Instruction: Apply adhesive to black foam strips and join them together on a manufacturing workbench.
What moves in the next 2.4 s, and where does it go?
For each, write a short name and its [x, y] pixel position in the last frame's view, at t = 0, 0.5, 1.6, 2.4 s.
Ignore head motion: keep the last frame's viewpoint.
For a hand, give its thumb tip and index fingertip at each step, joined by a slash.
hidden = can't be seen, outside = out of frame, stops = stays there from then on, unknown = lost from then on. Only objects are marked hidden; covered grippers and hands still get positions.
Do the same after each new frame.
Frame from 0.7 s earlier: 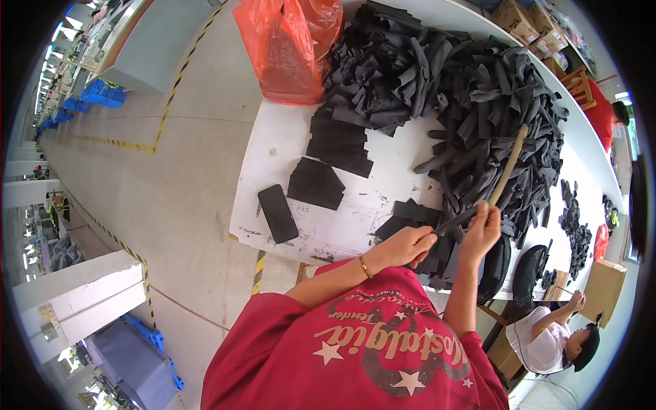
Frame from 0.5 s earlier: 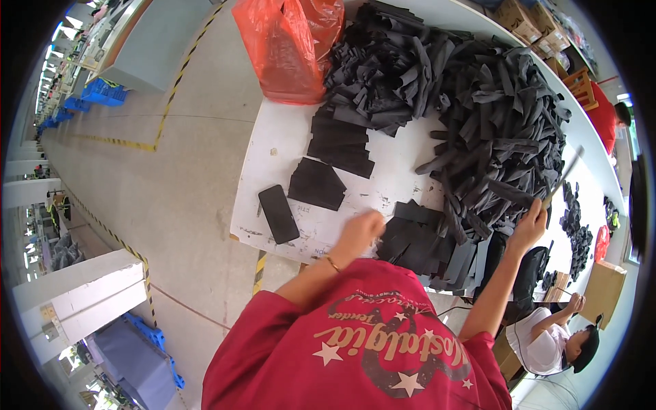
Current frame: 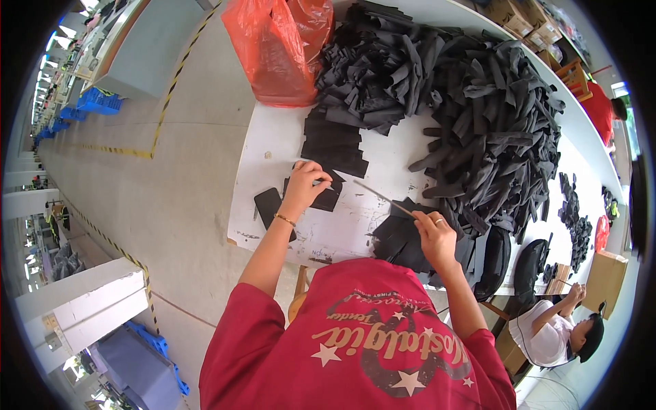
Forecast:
thin wooden stick: [387, 200] [382, 202] [357, 183] [409, 198]
black strip: [330, 179] [336, 185] [353, 187] [385, 210]
left hand: [329, 185]/[328, 181] [333, 180]/[335, 177] [362, 184]/[367, 182] [359, 170]/[367, 176]
right hand: [419, 222]/[419, 213] [415, 224]/[414, 217] [380, 219]/[382, 218] [398, 223]/[403, 218]

